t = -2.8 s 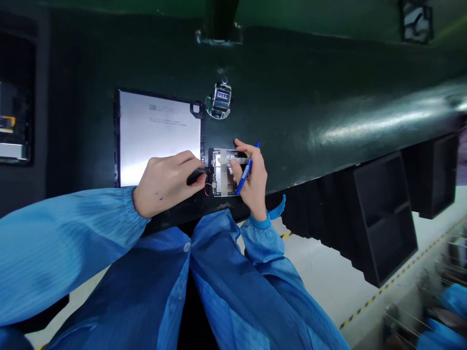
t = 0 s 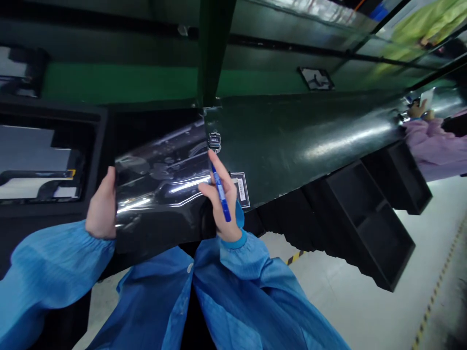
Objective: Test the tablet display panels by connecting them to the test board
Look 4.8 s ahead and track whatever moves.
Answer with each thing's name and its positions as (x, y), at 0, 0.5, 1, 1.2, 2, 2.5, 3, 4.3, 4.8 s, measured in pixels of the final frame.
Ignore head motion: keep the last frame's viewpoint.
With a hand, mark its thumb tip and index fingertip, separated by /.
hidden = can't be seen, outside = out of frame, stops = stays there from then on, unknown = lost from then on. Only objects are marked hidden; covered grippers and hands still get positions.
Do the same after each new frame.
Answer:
tablet display panel: (161, 183) (159, 184) (165, 184) (167, 180) (173, 173) (177, 176) (178, 179) (186, 191) (183, 193)
blue pen: (220, 191) (245, 188) (247, 190) (216, 192) (211, 196) (234, 144) (229, 184) (219, 128) (219, 130)
clear protective film: (161, 183) (159, 183) (164, 184) (166, 180) (170, 174) (174, 176) (163, 169) (112, 146) (103, 129)
left hand: (124, 164)/(136, 165) (128, 158)/(137, 168) (113, 165)/(131, 170) (115, 164)/(143, 164) (116, 165)/(142, 165) (119, 167)/(147, 170) (121, 167)/(147, 171) (139, 172)/(167, 177) (136, 167)/(162, 172)
right hand: (204, 179)/(212, 147) (236, 179)/(234, 183) (233, 178)/(234, 178) (193, 195)/(218, 150) (196, 186)/(222, 153) (219, 127)/(220, 130) (196, 178)/(201, 172) (191, 117)/(188, 91) (200, 114)/(192, 109)

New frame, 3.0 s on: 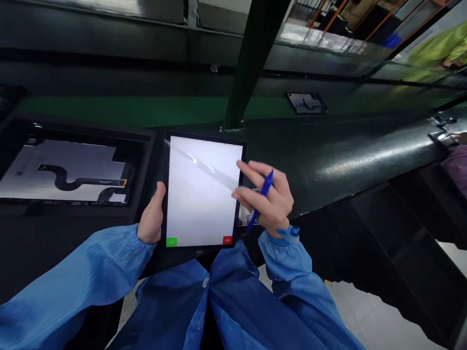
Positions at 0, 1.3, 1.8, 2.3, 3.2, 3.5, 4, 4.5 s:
tablet display panel: (203, 193) (209, 204) (205, 206) (203, 203) (199, 198) (200, 197) (198, 196) (190, 194)
blue pen: (260, 201) (250, 151) (247, 152) (244, 155) (217, 218) (277, 202) (261, 204) (246, 208)
clear protective film: (204, 185) (164, 164) (156, 149) (179, 156) (200, 193) (201, 194) (199, 194) (191, 192)
left hand: (162, 180)/(179, 184) (175, 185)/(195, 190) (174, 181)/(192, 186) unknown
right hand: (230, 194)/(234, 189) (230, 144)/(225, 121) (234, 139)/(224, 134) (231, 145)/(220, 135) (202, 214)/(199, 205) (262, 189)/(256, 186) (252, 196)/(248, 194) (236, 206)/(236, 202)

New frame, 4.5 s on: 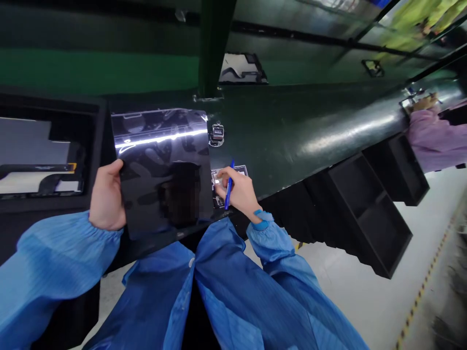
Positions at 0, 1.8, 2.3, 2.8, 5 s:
tablet display panel: (165, 175) (323, 98) (394, 49) hidden (271, 146)
tablet display panel: (36, 157) (36, 157) (36, 157) hidden (115, 165)
blue pen: (229, 186) (320, 161) (358, 155) hidden (243, 181)
test circuit board: (228, 187) (274, 184) (274, 184) (254, 184) (229, 171)
clear protective film: (165, 173) (323, 98) (393, 49) hidden hidden
left hand: (123, 162)/(144, 157) (56, 165)/(30, 123) (248, 215)/(262, 202) (240, 200)/(244, 178) (48, 114)/(31, 97)
right hand: (219, 184)/(218, 180) (316, 136)/(328, 129) (368, 117)/(364, 96) unknown

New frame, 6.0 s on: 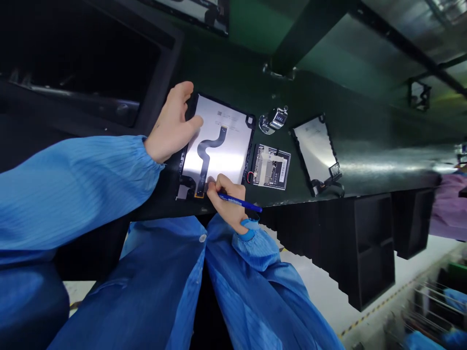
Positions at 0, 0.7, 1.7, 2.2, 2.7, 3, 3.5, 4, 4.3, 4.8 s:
blue pen: (238, 201) (238, 144) (275, 190) (277, 178) (269, 189) (269, 188) (270, 188) (269, 189) (270, 188) (275, 187)
test circuit board: (271, 167) (271, 167) (271, 167) (270, 171) (264, 182) (265, 182) (266, 182) (267, 182) stops
left hand: (197, 127)/(192, 86) (204, 119)/(205, 82) (253, 174)/(248, 171) (250, 166)/(245, 164) (249, 175)/(241, 174) (248, 176)/(241, 175) (247, 176)/(241, 175) (246, 176)/(241, 175) (245, 175)/(242, 174) (246, 175)/(247, 173)
right hand: (208, 185)/(219, 197) (217, 142)/(224, 136) (254, 173)/(260, 176) (271, 167)/(271, 157) (261, 178)/(260, 166) (262, 178)/(259, 167) (262, 178)/(259, 168) (262, 178)/(259, 168) (262, 178)/(259, 168) (263, 177)/(265, 166)

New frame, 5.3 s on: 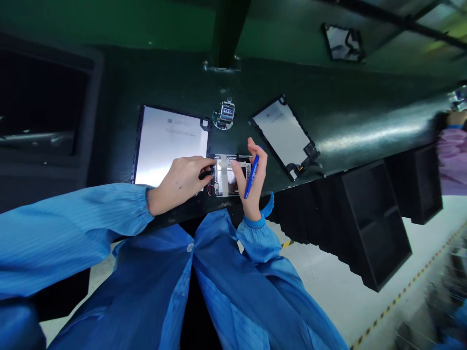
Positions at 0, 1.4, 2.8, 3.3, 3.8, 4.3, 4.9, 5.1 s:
tablet display panel: (171, 156) (223, 168) (172, 159) (179, 150) (181, 152) (185, 153) stops
blue pen: (251, 177) (260, 196) (246, 184) (213, 181) (254, 178) (251, 163) (263, 195) (269, 202)
clear protective film: hidden (228, 170) (171, 159) (176, 149) (178, 151) (182, 152) (178, 146) (180, 161)
left hand: (210, 173)/(215, 165) (153, 147)/(170, 138) (117, 138)/(149, 136) (120, 134)/(152, 134) (122, 137)/(151, 137) (128, 137)/(153, 143) (124, 140)/(150, 148) (122, 139)/(149, 146)
right hand: (234, 162)/(245, 146) (242, 179)/(257, 148) (221, 168)/(238, 138) (188, 170)/(236, 127) (240, 147)/(244, 122) (234, 128)/(231, 135) (225, 181)/(225, 180) (237, 190)/(235, 188)

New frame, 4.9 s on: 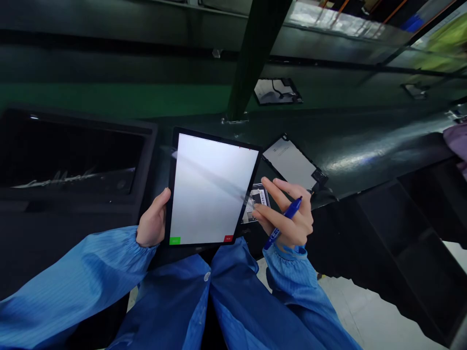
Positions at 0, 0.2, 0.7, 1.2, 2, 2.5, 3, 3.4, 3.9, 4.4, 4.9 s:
tablet display panel: (212, 190) (210, 189) (211, 197) (211, 200) (205, 199) (207, 196) (207, 195) (205, 194) (202, 194) (199, 194) (181, 201)
blue pen: (282, 223) (288, 229) (254, 161) (261, 148) (245, 151) (245, 150) (252, 176) (224, 218) (266, 202) (261, 199) (242, 200)
clear protective film: (214, 188) (213, 197) (212, 195) (165, 160) (174, 155) (145, 155) (206, 189) (205, 192) (203, 192) (199, 193) (181, 201)
left hand: (173, 184)/(184, 187) (171, 184)/(183, 185) (182, 189)/(193, 189) (175, 186)/(193, 187) (169, 181)/(187, 186) (171, 179)/(190, 179) (172, 183)/(194, 181) (176, 184)/(193, 182) (170, 186)/(181, 181) (166, 185)/(182, 181) (147, 184)/(156, 176)
right hand: (250, 212)/(250, 211) (259, 219)/(258, 217) (221, 147)/(223, 161) (240, 149)/(229, 115) (235, 139)/(219, 130) (236, 141)/(223, 124) (224, 185)/(224, 151) (209, 213)/(201, 207) (258, 189)/(252, 188) (254, 190)/(249, 189) (235, 203)/(238, 195)

